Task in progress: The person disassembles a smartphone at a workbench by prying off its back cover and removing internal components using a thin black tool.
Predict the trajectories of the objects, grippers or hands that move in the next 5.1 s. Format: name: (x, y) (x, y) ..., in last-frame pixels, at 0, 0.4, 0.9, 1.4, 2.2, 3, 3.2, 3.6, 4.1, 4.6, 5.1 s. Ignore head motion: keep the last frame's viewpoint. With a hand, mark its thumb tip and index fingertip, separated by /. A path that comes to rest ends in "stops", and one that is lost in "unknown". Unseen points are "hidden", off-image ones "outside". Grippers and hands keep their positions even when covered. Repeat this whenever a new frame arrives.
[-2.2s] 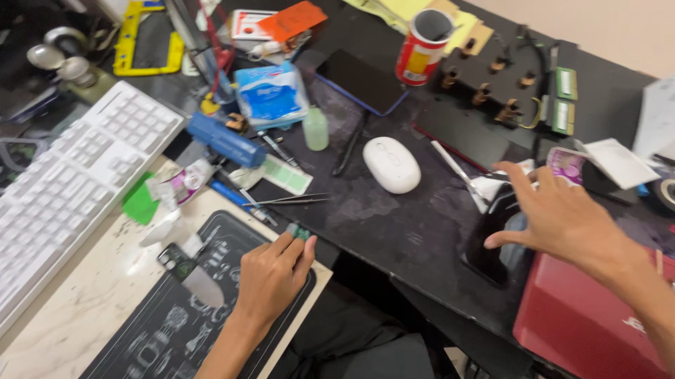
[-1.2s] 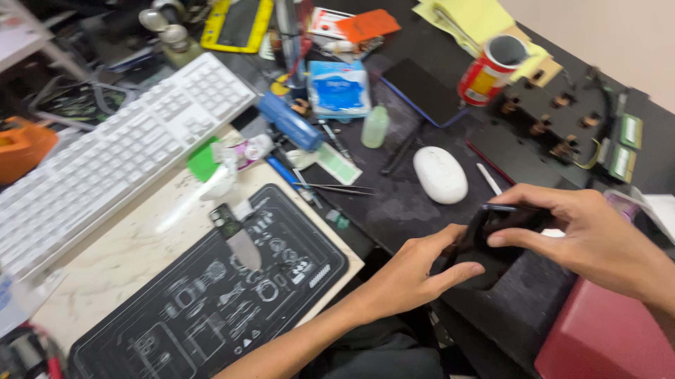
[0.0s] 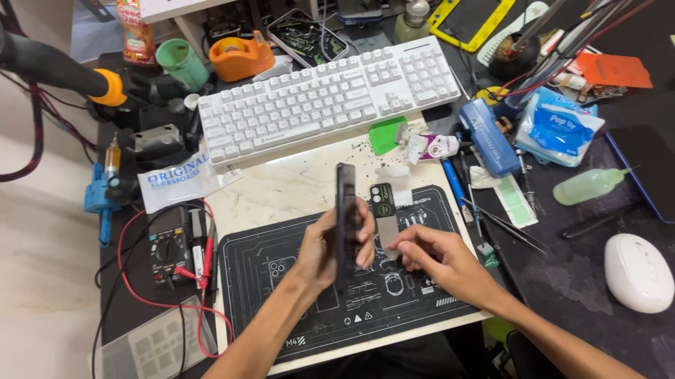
black smartphone body: (346, 224) (394, 224) (396, 232) (394, 236) (366, 214) (367, 224) (364, 225) (365, 227) (367, 224) (371, 229) (374, 241)
left hand: (340, 202)/(363, 215) (372, 225)/(386, 202) (373, 233)/(391, 207) (376, 236)/(384, 201) (374, 198)/(350, 152) (378, 207)/(353, 165) (379, 211)/(350, 165) (382, 212)/(351, 164) (387, 214)/(350, 161) (376, 205)/(356, 164) (387, 216)/(375, 175)
right hand: (402, 250)/(391, 250) (414, 234)/(407, 236) (415, 235)/(409, 240) (439, 218)/(424, 203) (394, 251)/(379, 211) (392, 268)/(377, 220) (392, 269)/(379, 219) (391, 273)/(381, 221) (398, 265)/(387, 219) (395, 255)/(389, 230) (396, 233)/(390, 231)

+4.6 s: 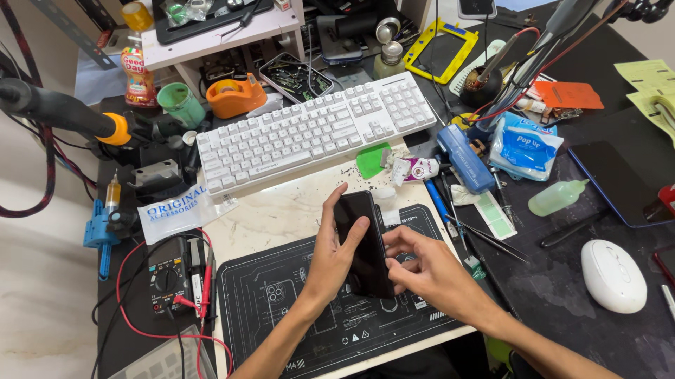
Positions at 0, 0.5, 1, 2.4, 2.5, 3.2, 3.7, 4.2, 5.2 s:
black smartphone body: (364, 244) (367, 256) (370, 264) (361, 254) (360, 258) (364, 244) (360, 252) (363, 256) (368, 263)
left hand: (367, 222)/(348, 185) (378, 231)/(365, 194) (384, 240)/(374, 205) (385, 264)/(375, 215) (383, 268)/(376, 219) (394, 262)/(361, 208) (388, 277)/(375, 222) (392, 286)/(378, 223) (391, 296)/(377, 243)
right hand: (388, 268)/(381, 245) (387, 248)/(382, 247) (395, 236)/(385, 207) (401, 234)/(388, 227) (400, 237)/(388, 232) (403, 247)/(387, 233) (403, 252)/(390, 247) (402, 247)/(386, 229) (406, 241)/(392, 239)

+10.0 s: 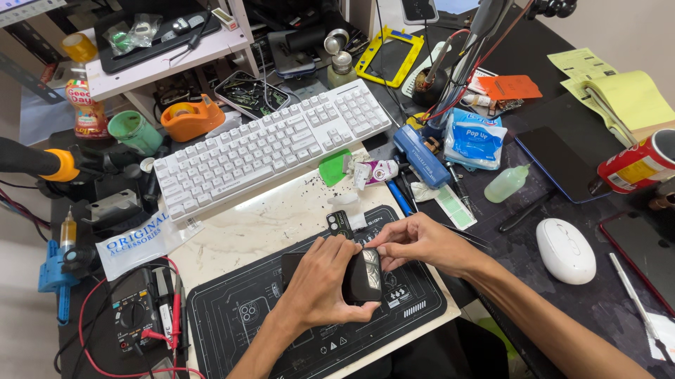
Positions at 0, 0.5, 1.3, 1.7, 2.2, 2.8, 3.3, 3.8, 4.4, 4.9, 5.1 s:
black smartphone body: (348, 274) (350, 276) (353, 283) (359, 278) (340, 219) (334, 241) (348, 254) (351, 258) (353, 258) (324, 236) (310, 238)
left hand: (374, 307)/(354, 255) (376, 310)/(358, 257) (373, 321)/(371, 261) (380, 319)/(387, 244) (316, 224)/(291, 191) (340, 242)/(319, 206) (357, 255)/(338, 213) (371, 272)/(342, 215) (376, 272)/(333, 217) (330, 241)/(305, 197) (310, 239)/(287, 190)
right hand: (382, 249)/(370, 250) (386, 251)/(373, 252) (389, 262)/(379, 265) (401, 259)/(380, 265) (388, 246)/(371, 235) (357, 263)/(354, 251) (369, 240)/(365, 190) (374, 227)/(365, 202) (379, 215)/(367, 208) (364, 243)/(346, 227) (344, 287)/(329, 246)

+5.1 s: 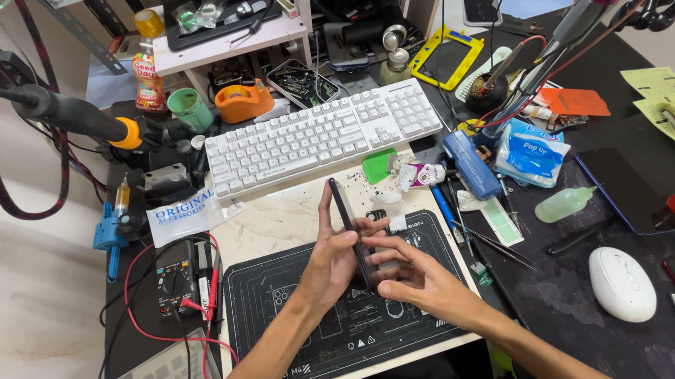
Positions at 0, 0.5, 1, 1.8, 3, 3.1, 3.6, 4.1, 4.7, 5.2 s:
black smartphone body: (350, 234) (369, 241) (377, 241) (377, 239) (380, 239) (378, 239) (381, 246) (391, 248) stops
left hand: (351, 234)/(331, 183) (368, 250)/(344, 179) (383, 263)/(354, 182) (384, 261)/(354, 185) (384, 260)/(356, 185) (384, 259)/(355, 184) (386, 264)/(373, 202) (390, 290)/(380, 205) (387, 293)/(380, 207) (378, 295)/(384, 208)
right hand: (380, 287)/(367, 244) (378, 307)/(376, 236) (393, 302)/(385, 238) (395, 298)/(383, 239) (398, 294)/(385, 238) (396, 293)/(386, 239) (404, 284)/(387, 248) (435, 228)/(417, 218) (432, 235)/(415, 227) (431, 241)/(418, 238)

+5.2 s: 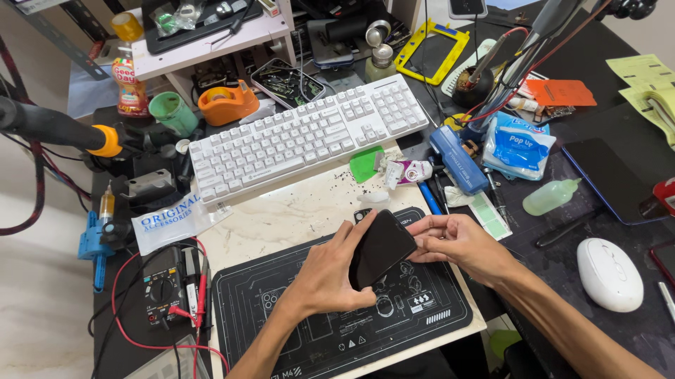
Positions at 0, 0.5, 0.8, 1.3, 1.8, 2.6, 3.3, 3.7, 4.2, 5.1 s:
black smartphone body: (378, 251) (369, 251) (359, 247) (353, 248) (346, 244) (345, 239) (352, 279) (357, 284) (351, 289) (351, 289)
dark phone back cover: hidden hidden (368, 245) (375, 237) (393, 230) (410, 218) (398, 226) (393, 218) (371, 221) (381, 221)
left hand: (366, 295)/(370, 208) (376, 271)/(364, 200) (367, 261)/(348, 198) (348, 264)/(345, 202) (354, 252)/(357, 224) (350, 230)/(355, 211) (367, 255)/(332, 234) (380, 252)/(366, 239) (345, 227)/(357, 205) (365, 250)/(365, 253)
right hand: (418, 239)/(405, 237) (397, 266)/(385, 225) (375, 298)/(370, 237) (382, 283)/(377, 237) (408, 255)/(410, 221) (416, 242)/(410, 208) (407, 255)/(411, 221) (418, 252)/(401, 216) (399, 254)/(396, 214) (406, 251)/(388, 249)

